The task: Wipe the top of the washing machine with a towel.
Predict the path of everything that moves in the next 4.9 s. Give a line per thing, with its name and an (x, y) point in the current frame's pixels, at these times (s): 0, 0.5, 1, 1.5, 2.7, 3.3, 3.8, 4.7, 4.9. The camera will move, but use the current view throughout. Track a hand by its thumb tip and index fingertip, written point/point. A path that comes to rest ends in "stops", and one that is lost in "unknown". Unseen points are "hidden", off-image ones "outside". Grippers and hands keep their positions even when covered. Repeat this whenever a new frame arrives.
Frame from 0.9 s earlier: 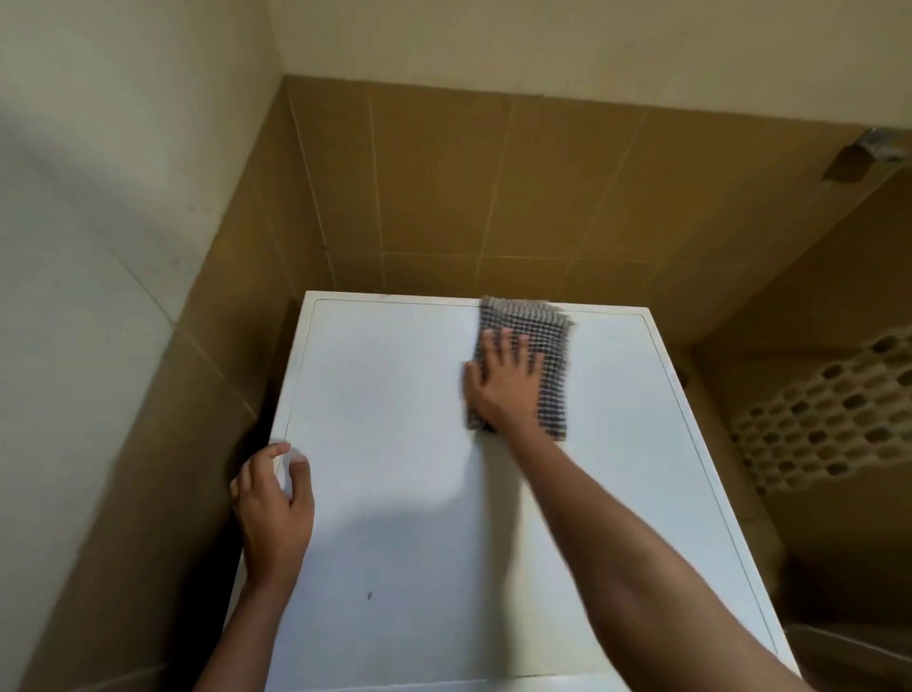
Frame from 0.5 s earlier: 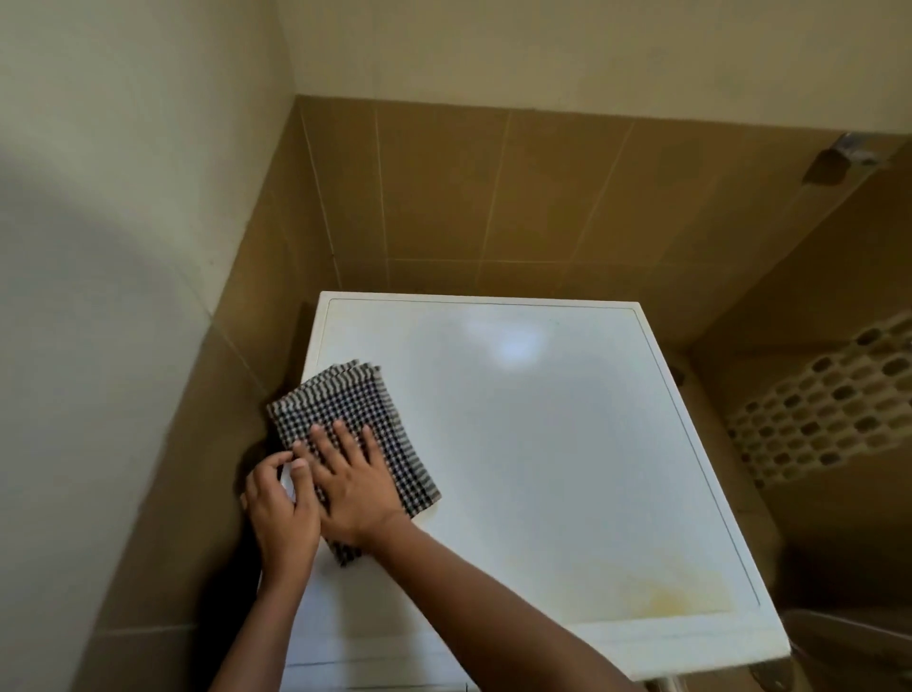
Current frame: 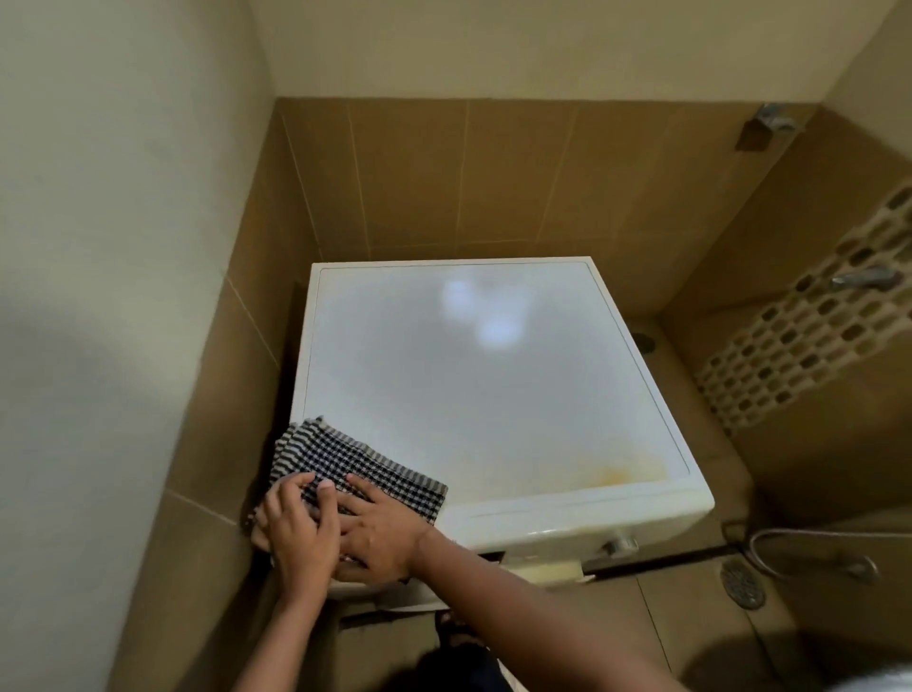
black and white checkered towel: (353, 485) (480, 502) (637, 492) (765, 565) (627, 559) (897, 550) outside hidden hidden
left hand: (328, 485)/(318, 488) (399, 509)/(395, 506) (428, 512)/(423, 509) (505, 533)/(501, 525) (613, 575)/(563, 481) (874, 497)/(871, 492) outside outside outside
right hand: (338, 564)/(317, 531) (491, 560)/(453, 552) (652, 533)/(618, 536) (791, 542)/(774, 492) (707, 570)/(710, 510) outside outside unknown

